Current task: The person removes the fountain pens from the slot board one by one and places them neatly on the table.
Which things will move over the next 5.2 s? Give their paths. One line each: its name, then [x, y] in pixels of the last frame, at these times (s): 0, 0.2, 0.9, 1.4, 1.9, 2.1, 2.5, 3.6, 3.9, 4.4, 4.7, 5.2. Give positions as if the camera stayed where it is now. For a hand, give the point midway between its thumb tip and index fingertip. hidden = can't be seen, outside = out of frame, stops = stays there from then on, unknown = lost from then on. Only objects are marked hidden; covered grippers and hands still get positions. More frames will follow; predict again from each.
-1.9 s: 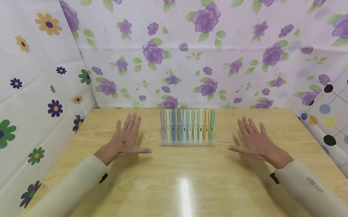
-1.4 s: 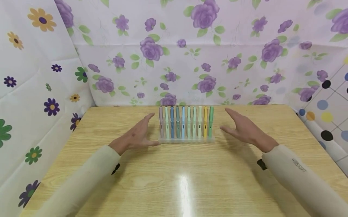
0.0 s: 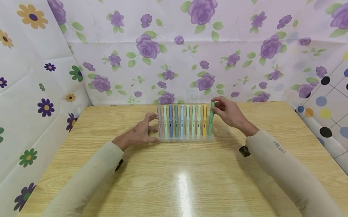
green fountain pen: [211, 119] [213, 117] [221, 122] [225, 129] [227, 133] stops
right hand: [209, 105] [211, 103] [218, 106] [222, 113] [222, 118] [223, 119] [222, 120] [221, 113] [213, 109] [203, 106] stops

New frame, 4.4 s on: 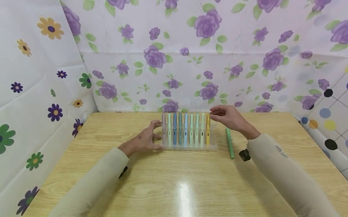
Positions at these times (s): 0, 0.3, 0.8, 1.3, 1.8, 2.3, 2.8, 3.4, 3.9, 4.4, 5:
yellow fountain pen: [208, 129] [208, 129] [209, 128] [213, 126] [223, 130] [231, 134] [235, 137] [234, 139] stops
right hand: [207, 114] [205, 115] [205, 114] [210, 111] [219, 113] [226, 116] [229, 119] [229, 123] stops

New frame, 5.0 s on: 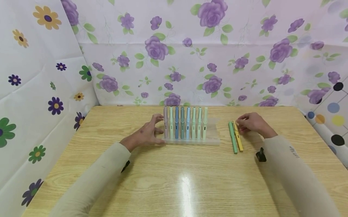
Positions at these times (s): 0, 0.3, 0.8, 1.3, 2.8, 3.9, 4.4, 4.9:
cream fountain pen: [205, 124] [205, 124] [205, 124] [205, 124] [211, 120] [239, 125] [246, 129] [247, 133]
right hand: [233, 120] [234, 117] [227, 111] [217, 108] [210, 103] [232, 107] [239, 111] [239, 116]

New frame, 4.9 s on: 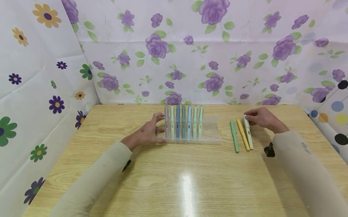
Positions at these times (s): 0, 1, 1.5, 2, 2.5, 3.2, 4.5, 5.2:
cream fountain pen: [249, 132] [243, 136] stops
right hand: [241, 115] [237, 120] [234, 120] [233, 122] [234, 122] [235, 123] [239, 122] [226, 110]

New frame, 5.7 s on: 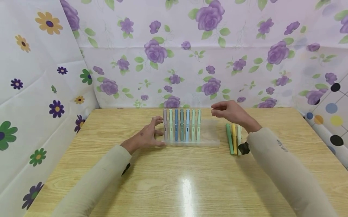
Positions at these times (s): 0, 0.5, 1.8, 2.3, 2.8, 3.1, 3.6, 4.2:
pale mint fountain pen: [199, 125] [199, 125] [208, 122] [218, 122] [228, 124] [235, 126] [243, 130] [247, 137]
right hand: [209, 110] [199, 112] [207, 105] [216, 106] [224, 107] [231, 109] [240, 112] [243, 119]

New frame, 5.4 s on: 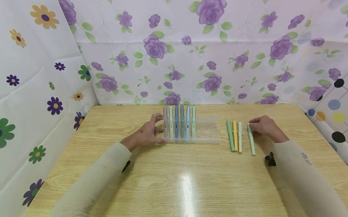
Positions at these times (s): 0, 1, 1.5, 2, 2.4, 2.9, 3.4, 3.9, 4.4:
pale mint fountain pen: [252, 140] [245, 139] [245, 138] [245, 138] [245, 138] [245, 138] hidden hidden hidden
right hand: [245, 123] [243, 124] [244, 123] [239, 110] [225, 106] [210, 106] [199, 107] [192, 107] [190, 108]

